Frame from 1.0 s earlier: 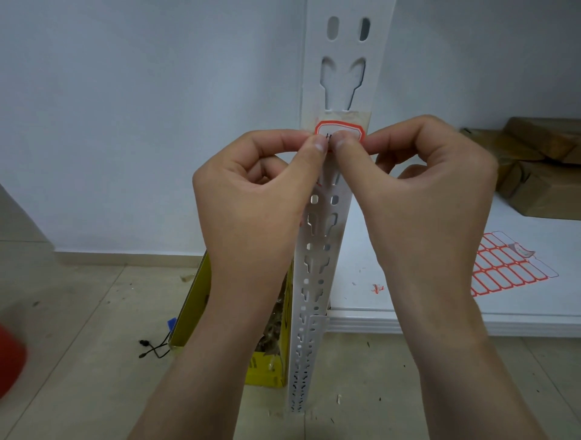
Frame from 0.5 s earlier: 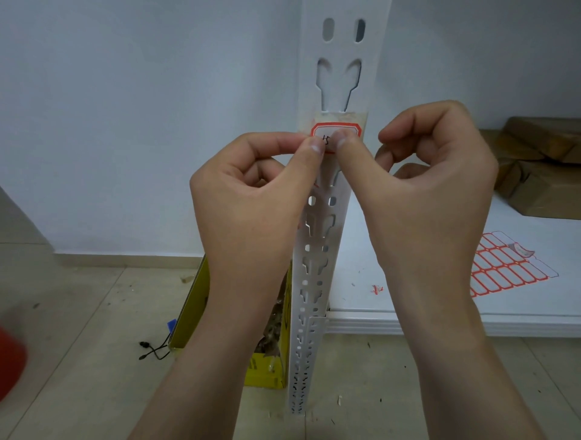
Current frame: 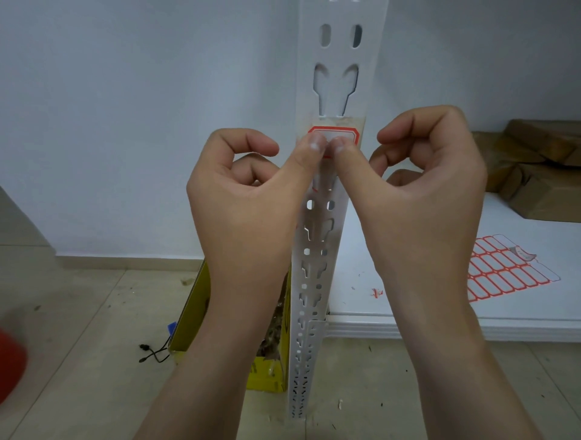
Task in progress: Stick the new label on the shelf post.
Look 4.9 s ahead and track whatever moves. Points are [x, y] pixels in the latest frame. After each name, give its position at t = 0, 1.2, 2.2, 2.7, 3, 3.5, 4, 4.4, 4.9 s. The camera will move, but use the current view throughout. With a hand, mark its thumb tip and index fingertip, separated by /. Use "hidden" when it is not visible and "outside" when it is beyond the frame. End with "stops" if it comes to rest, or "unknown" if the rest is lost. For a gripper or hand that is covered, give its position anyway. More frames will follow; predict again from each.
left hand: [312, 128]/[279, 149] [312, 119]/[290, 149] [315, 139]/[295, 156] [314, 124]/[286, 144] [311, 128]/[280, 141] [316, 139]/[284, 147] [318, 122]/[284, 123] [314, 133]/[288, 131] [299, 141]/[291, 141]
right hand: [337, 129]/[383, 133] [361, 119]/[384, 121] [343, 140]/[374, 130] [342, 123]/[368, 126] [345, 130]/[363, 135] [348, 147]/[360, 149] [345, 127]/[361, 141] [355, 138]/[361, 145] [355, 148]/[360, 146]

